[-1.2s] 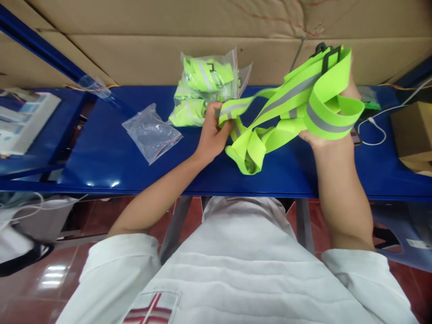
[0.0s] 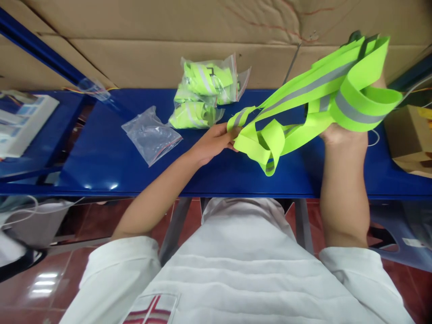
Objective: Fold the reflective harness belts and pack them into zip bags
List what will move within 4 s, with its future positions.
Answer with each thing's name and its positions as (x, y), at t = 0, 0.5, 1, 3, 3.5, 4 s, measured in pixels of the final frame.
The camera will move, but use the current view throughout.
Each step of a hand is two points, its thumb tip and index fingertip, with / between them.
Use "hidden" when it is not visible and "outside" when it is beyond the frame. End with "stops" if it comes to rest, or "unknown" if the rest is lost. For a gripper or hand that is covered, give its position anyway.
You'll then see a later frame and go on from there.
neon yellow reflective harness belt: (311, 103) (278, 113) (279, 110) (245, 131) (253, 150) (256, 143)
left hand: (247, 129)/(237, 138) (257, 155)/(253, 136) (227, 125)/(217, 118) unknown
right hand: (378, 36)/(350, 71) (305, 74)/(277, 82) (327, 59)/(310, 74) (257, 135)/(254, 126) (262, 131)/(262, 125) (268, 117)/(268, 94)

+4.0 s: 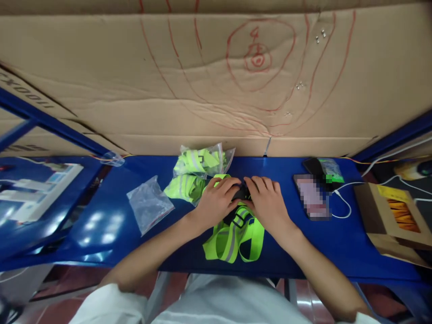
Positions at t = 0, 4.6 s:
neon yellow reflective harness belt: (235, 225) (173, 242)

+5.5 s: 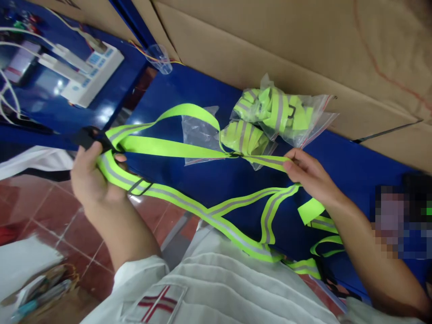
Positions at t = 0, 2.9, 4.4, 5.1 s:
neon yellow reflective harness belt: (213, 193) (246, 201) (279, 205) (295, 204)
left hand: (103, 145)/(94, 140) (283, 193)/(302, 197) (323, 169)/(338, 166) (352, 173)/(336, 174)
right hand: (278, 165)/(283, 168) (367, 282)/(369, 270) (382, 285)/(387, 282) (380, 291)/(377, 283)

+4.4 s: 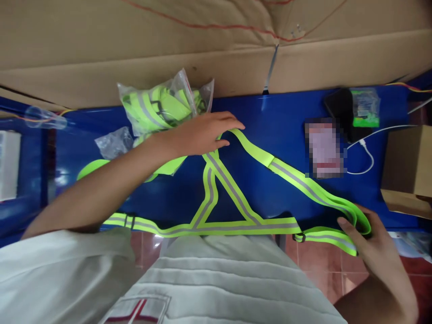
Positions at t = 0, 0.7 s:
neon yellow reflective harness belt: (216, 193) (223, 188)
left hand: (230, 142)/(246, 130) (249, 133)/(247, 139)
right hand: (338, 215)/(348, 209) (335, 223)/(339, 214)

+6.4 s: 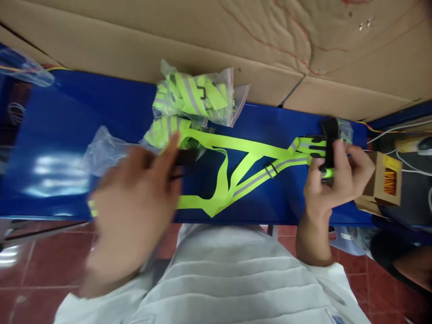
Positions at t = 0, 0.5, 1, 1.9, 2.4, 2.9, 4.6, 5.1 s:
neon yellow reflective harness belt: (236, 176) (242, 178) (244, 179) (255, 192) (259, 191) (242, 162) (205, 142) (198, 156)
left hand: (186, 171)/(196, 139) (225, 167)/(225, 137) (230, 164)/(230, 138) (270, 201)/(300, 124) unknown
right hand: (315, 162)/(335, 145) (267, 174)/(276, 157) (269, 171)/(276, 153) (296, 182)/(292, 139) unknown

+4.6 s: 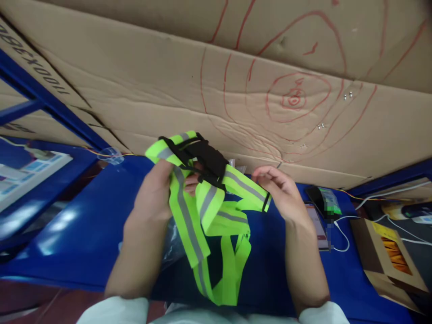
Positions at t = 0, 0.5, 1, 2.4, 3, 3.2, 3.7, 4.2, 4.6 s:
neon yellow reflective harness belt: (213, 212) (210, 223) (217, 218) (230, 221) (237, 226) (240, 227) (233, 223) (228, 224) (228, 227)
right hand: (251, 181)/(247, 175) (212, 234)/(227, 161) (222, 197)/(219, 186) (246, 178)/(233, 178) (255, 183)/(253, 183) (262, 177)/(265, 186) (259, 179)/(262, 184) (259, 180)/(255, 179) (255, 180)/(250, 182)

